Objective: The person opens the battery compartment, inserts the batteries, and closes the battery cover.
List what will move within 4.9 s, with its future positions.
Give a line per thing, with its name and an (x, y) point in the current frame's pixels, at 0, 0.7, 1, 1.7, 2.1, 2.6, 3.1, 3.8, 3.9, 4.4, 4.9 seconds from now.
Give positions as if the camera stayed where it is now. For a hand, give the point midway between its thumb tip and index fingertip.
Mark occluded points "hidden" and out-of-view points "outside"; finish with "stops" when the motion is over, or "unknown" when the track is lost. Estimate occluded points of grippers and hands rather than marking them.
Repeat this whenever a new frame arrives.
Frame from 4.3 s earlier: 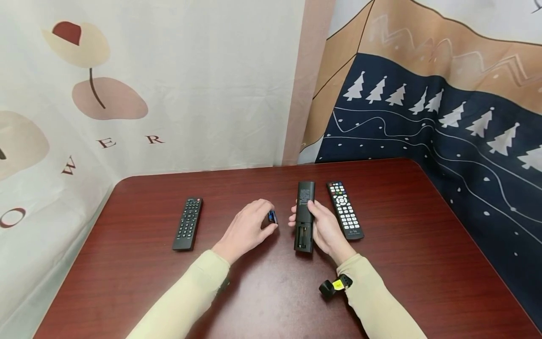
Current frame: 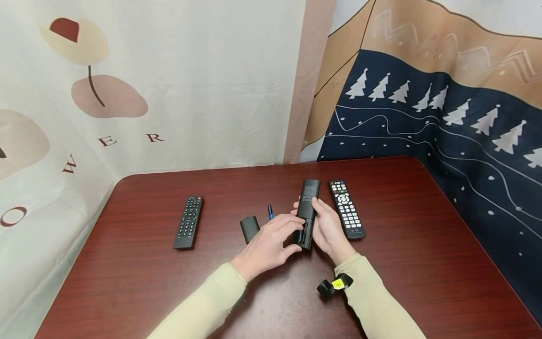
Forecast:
left hand: (295, 239) (294, 241) (295, 241) (296, 240) (292, 234) (284, 227) (275, 220) (268, 216) stops

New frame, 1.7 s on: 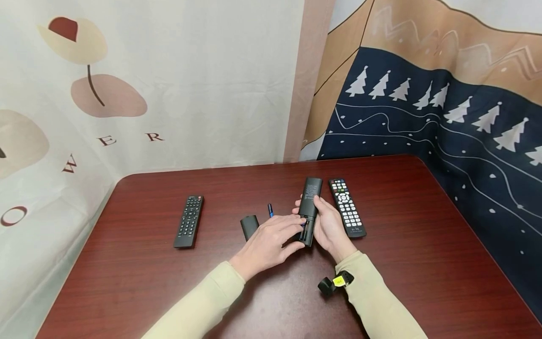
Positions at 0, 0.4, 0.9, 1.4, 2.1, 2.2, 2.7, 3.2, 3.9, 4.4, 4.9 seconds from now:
left hand: (296, 239) (292, 233) (284, 226) (275, 219) (269, 215) (268, 215) (266, 216) stops

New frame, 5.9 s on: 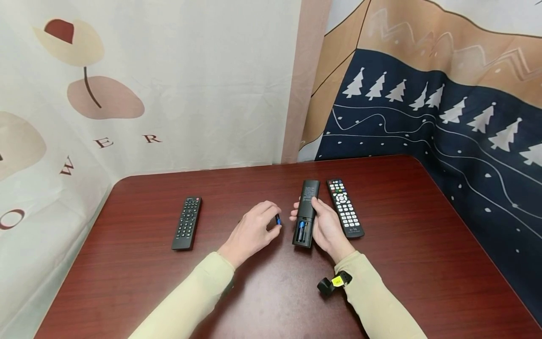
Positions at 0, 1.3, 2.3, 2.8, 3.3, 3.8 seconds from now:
blue and black battery: (278, 219) (293, 229) (300, 236) stops
left hand: (272, 220) (288, 229) (294, 238) stops

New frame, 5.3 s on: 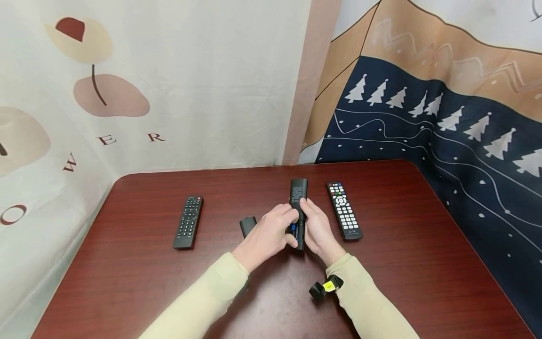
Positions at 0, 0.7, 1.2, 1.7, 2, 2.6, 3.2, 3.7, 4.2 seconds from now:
left hand: (288, 236) (287, 237) (283, 234) (276, 232) (271, 231) (263, 230) (252, 230) stops

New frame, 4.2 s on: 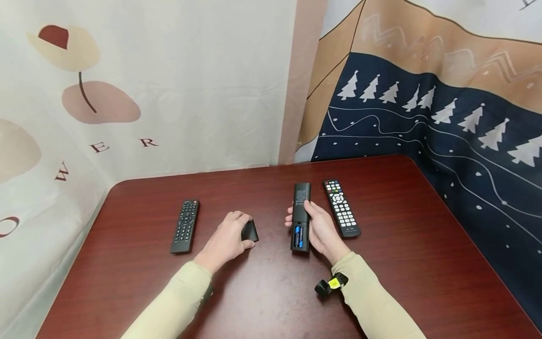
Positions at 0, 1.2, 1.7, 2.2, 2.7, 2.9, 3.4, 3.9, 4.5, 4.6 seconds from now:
black battery cover: (249, 231) (254, 225) (259, 225) (264, 227) (268, 228) (270, 228) (279, 231) (285, 234) (290, 236) (290, 236)
left hand: (245, 232) (250, 229) (255, 230) (260, 232) (264, 234) (266, 235) (274, 238) (280, 240) (285, 242) (285, 243)

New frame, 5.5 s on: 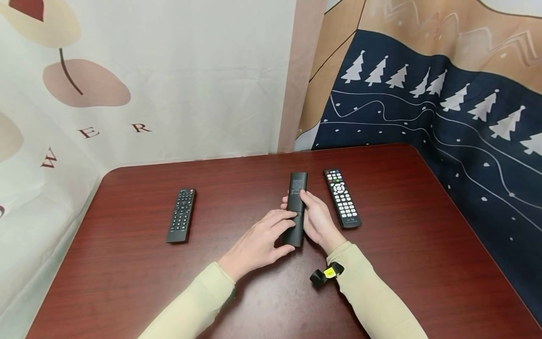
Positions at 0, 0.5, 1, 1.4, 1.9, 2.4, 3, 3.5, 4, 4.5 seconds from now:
long black remote control: (296, 208) (296, 208) (296, 208) (296, 208) (296, 208) (299, 205) (298, 205) (295, 203) (299, 203) (312, 200)
black battery cover: (293, 233) (292, 231) (293, 230) (293, 230) (295, 230) (296, 226) (296, 227) (293, 223) (298, 224) (315, 222)
left hand: (288, 237) (287, 236) (287, 235) (286, 234) (289, 234) (290, 232) (289, 231) (286, 229) (286, 230) (271, 222)
right hand: (289, 189) (287, 190) (288, 190) (287, 191) (288, 192) (289, 188) (289, 189) (287, 191) (291, 191) (303, 191)

